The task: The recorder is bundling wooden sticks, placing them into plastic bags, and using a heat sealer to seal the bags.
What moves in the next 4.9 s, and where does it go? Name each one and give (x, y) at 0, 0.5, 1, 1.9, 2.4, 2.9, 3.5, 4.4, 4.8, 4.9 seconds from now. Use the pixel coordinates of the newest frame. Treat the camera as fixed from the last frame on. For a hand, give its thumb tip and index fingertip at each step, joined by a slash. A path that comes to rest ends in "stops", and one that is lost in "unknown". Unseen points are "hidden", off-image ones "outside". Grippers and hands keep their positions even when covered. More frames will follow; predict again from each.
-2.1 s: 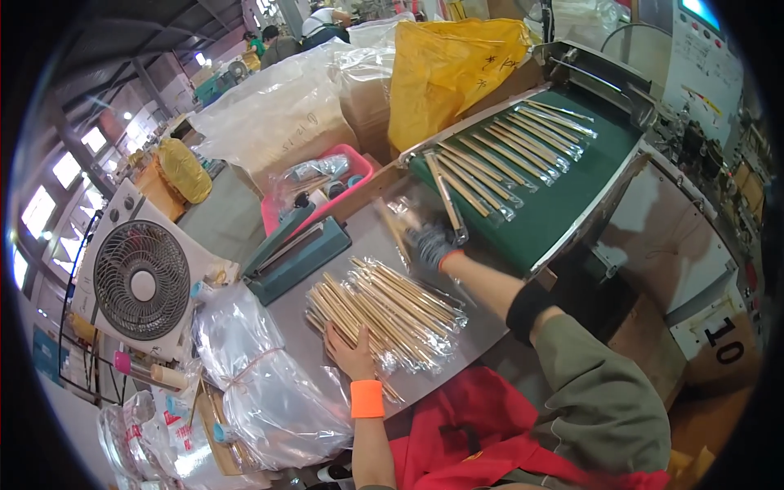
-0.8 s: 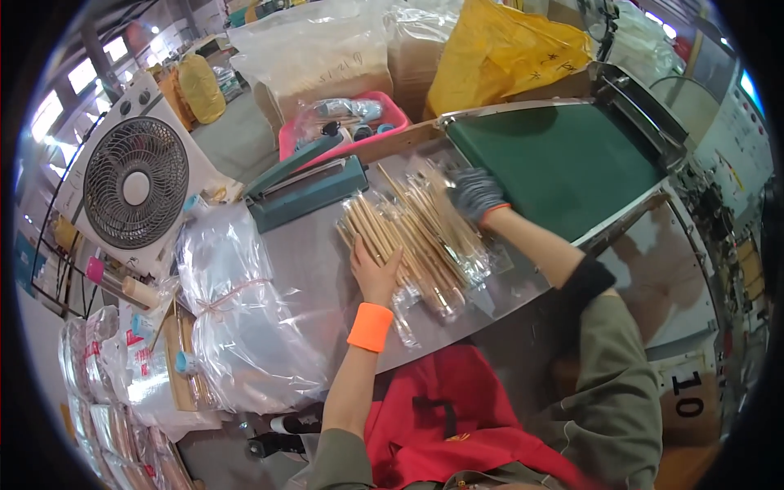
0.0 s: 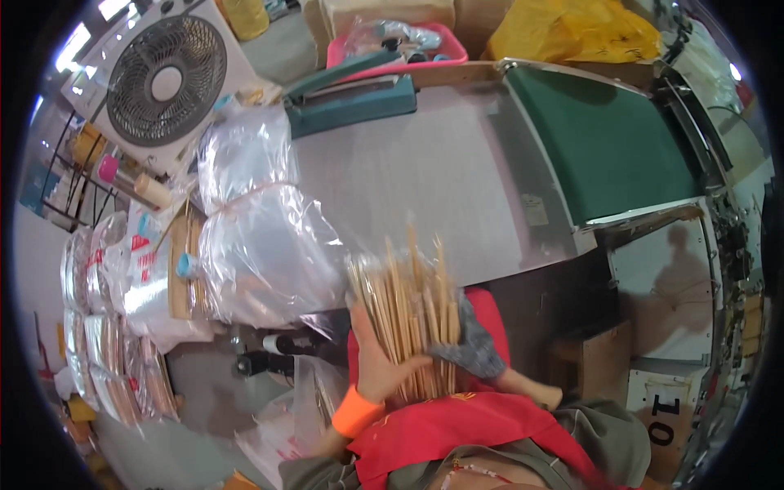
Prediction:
bundle of wrapped wooden sticks: (408, 316) (419, 346) (422, 349) (406, 353) (419, 348) (408, 348) (356, 247) (385, 246) (423, 213) (375, 211)
clear plastic bag: hidden hidden hidden (329, 264) (407, 300) (392, 320) (355, 254) (388, 244) (426, 199) (374, 193)
left hand: (427, 343)/(357, 290) (417, 344)/(391, 311) (429, 326)/(414, 296) (354, 284)/(357, 285) (396, 373)/(397, 371) (367, 354)/(368, 349) (298, 258)/(301, 246) (346, 219)/(312, 185) (396, 167)/(398, 158) (338, 177)/(341, 173)
right hand: (426, 332)/(444, 284) (419, 290)/(424, 233) (409, 322)/(384, 280) (379, 312)/(361, 302) (431, 350)/(431, 323) (446, 332)/(441, 316) (416, 209)/(402, 189) (338, 181)/(343, 178) (380, 96)/(370, 99) (361, 81)/(362, 68)

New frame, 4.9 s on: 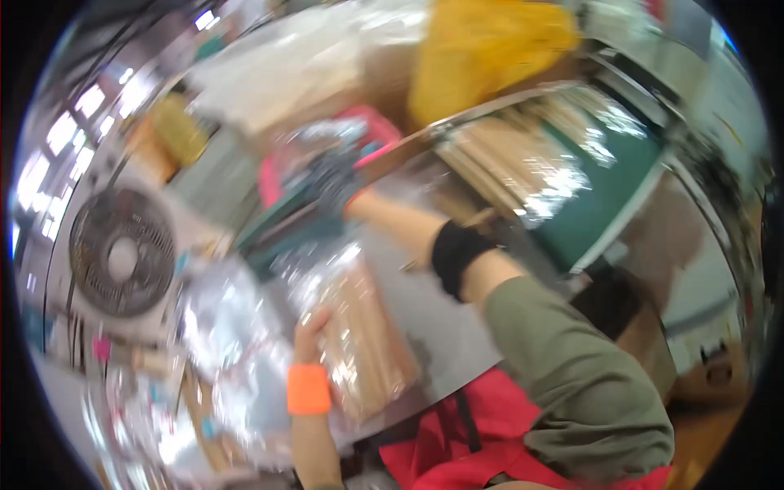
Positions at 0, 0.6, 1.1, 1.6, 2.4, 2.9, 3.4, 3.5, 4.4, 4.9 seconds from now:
bundle of wrapped wooden sticks: (361, 343) (333, 296) (321, 309) outside outside outside outside outside hidden hidden
clear plastic bag: (353, 328) (331, 292) (319, 305) outside outside outside outside outside hidden hidden
bundle of wrapped wooden sticks: hidden (439, 222) (439, 222) (439, 222) (439, 222) (439, 222) (439, 222) (439, 222) (405, 309) (386, 341)
teal heat sealer: (292, 230) (303, 244) (294, 247) stops
left hand: (315, 322)/(316, 314) (317, 351)/(297, 337) outside outside outside outside outside (365, 471)/(359, 467) (396, 313)/(364, 303) unknown
right hand: (298, 217)/(294, 202) (330, 192)/(322, 183) (316, 259)/(315, 247) outside outside outside (417, 485)/(409, 481) (416, 381)/(411, 364) (393, 288)/(399, 253) (406, 318)/(402, 282)

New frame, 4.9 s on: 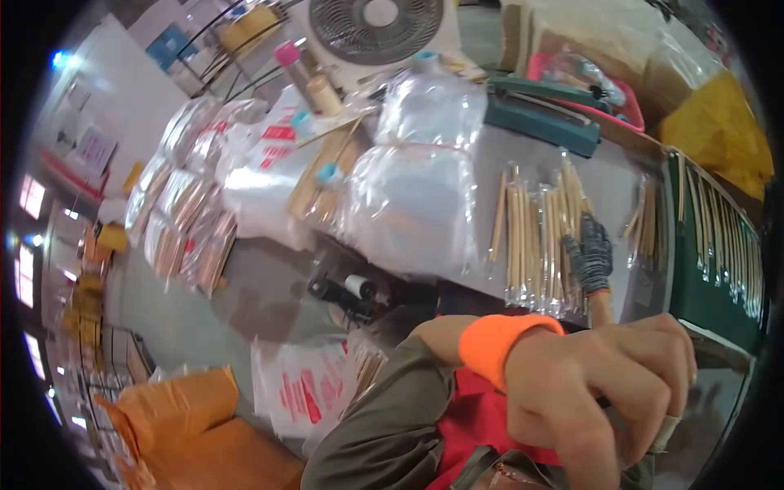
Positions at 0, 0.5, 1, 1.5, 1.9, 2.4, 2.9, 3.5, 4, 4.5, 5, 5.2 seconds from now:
bundle of wrapped wooden sticks: (543, 239) (547, 240) (547, 241) (551, 240) (551, 240) (539, 229) (540, 235) (541, 239) (544, 221) (577, 226) stops
left hand: (607, 465)/outside (609, 452)/(578, 451) (568, 475)/outside (519, 260)/(503, 220) (530, 248)/(515, 218) (528, 233)/(511, 206) (522, 232)/(505, 207) (518, 232)/(505, 212) (535, 241)/(523, 205) (547, 231)/(540, 195) (539, 237)/(539, 219) (540, 239)/(542, 222)
right hand: (568, 240)/(588, 215) (572, 238)/(588, 215) (572, 239)/(589, 216) (596, 209)/(619, 195) (594, 237)/(602, 225) (548, 252)/(565, 236) (548, 252)/(562, 237) (546, 254)/(563, 237) (551, 247)/(567, 231) (636, 220)/(652, 221) (653, 208)/(663, 190) (722, 231)/(733, 227)

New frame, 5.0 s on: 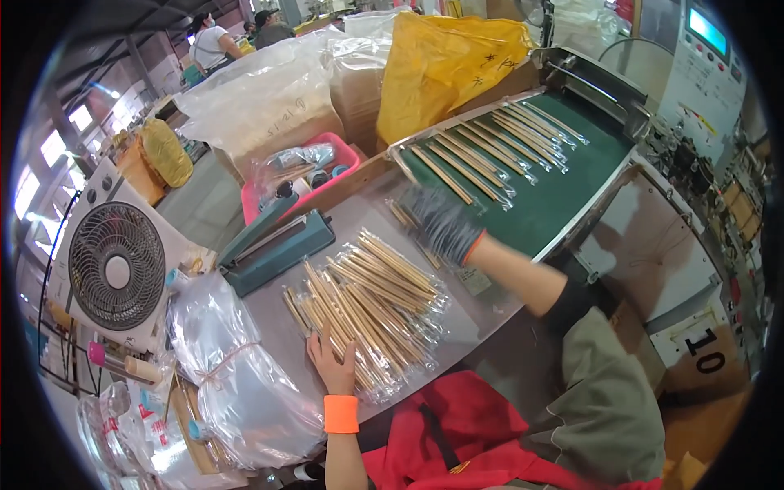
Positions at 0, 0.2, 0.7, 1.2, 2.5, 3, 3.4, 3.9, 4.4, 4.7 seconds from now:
bundle of wrapped wooden sticks: (368, 312) (368, 312) (368, 312) (369, 309) (415, 446) (418, 443) (417, 442) (425, 443) (413, 452) (427, 423)
clear plastic bag: hidden hidden hidden hidden hidden hidden (264, 405) (310, 386) (321, 408) (386, 363)
left hand: (352, 346)/(339, 333) (354, 344)/(344, 331) (358, 349)/(327, 329) (367, 337)/(335, 318) (417, 435)/(380, 401) (334, 436)/(326, 431) (296, 420)/(296, 418) (360, 405)/(351, 402) (366, 444)/(367, 443) (390, 464)/(383, 458)
right hand: (409, 225)/(405, 198) (497, 144)/(505, 126) (510, 131)/(520, 117) (423, 210)/(426, 198) (394, 415)/(371, 378) (382, 412)/(370, 401) (374, 411)/(367, 406) (397, 413)/(380, 403) (360, 430)/(339, 401) (445, 446)/(442, 412)

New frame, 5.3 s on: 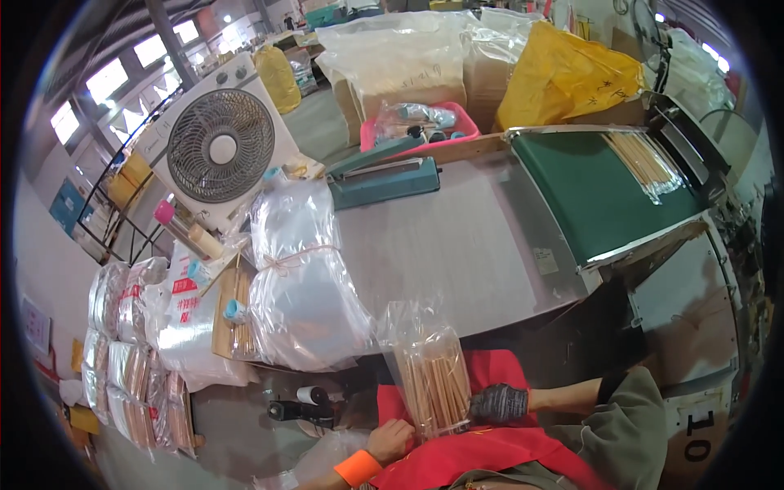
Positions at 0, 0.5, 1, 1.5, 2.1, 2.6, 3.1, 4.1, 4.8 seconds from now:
bundle of wrapped wooden sticks: (432, 386) (404, 292) (426, 271) (441, 274) (402, 268) (397, 232) (399, 228) (303, 475) (337, 452)
clear plastic bag: (424, 365) (402, 289) (420, 255) (438, 257) (399, 260) (396, 225) (398, 225) (290, 467) (336, 450)
large translucent plastic bag: (328, 459) (328, 459) (328, 459) (328, 459) (328, 459) (328, 459) (328, 459) outside (334, 446)
left hand: (409, 435)/(413, 430) (342, 284)/(352, 273) (339, 256)/(337, 246) (352, 234)/(348, 226) (403, 240)/(396, 231) (380, 198)/(386, 202) (368, 455)/(363, 445) outside (361, 486)/(360, 482)
right hand: (481, 407)/(474, 405) (460, 259)/(443, 249) (500, 227)/(487, 225) (477, 212)/(471, 196) (385, 189)/(377, 186) (396, 139)/(396, 127) (420, 154)/(418, 145) (308, 459)/(274, 430) (330, 462)/(320, 456)

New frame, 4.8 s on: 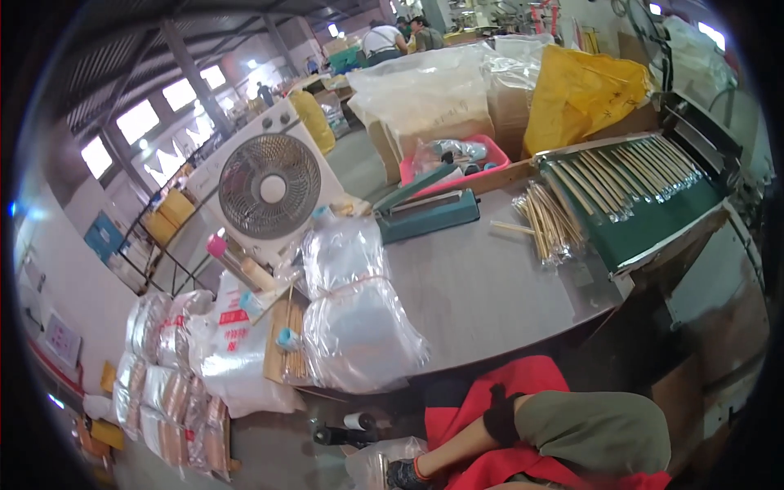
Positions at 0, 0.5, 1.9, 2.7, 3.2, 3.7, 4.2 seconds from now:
bundle of wrapped wooden sticks: (549, 223) (549, 223) (549, 223) (490, 255) (462, 297) (456, 302) (457, 303)
left hand: outside outside/(348, 489) (472, 277)/(467, 273) (503, 276)/(479, 263) (443, 302)/(420, 293) (450, 306)/(421, 295) (451, 306)/(423, 295)
right hand: (375, 481)/(365, 475) (383, 433)/(378, 427) (579, 284)/(574, 267) (510, 285)/(521, 269) (525, 227)/(538, 217) (470, 313)/(480, 285) (476, 313)/(484, 288)

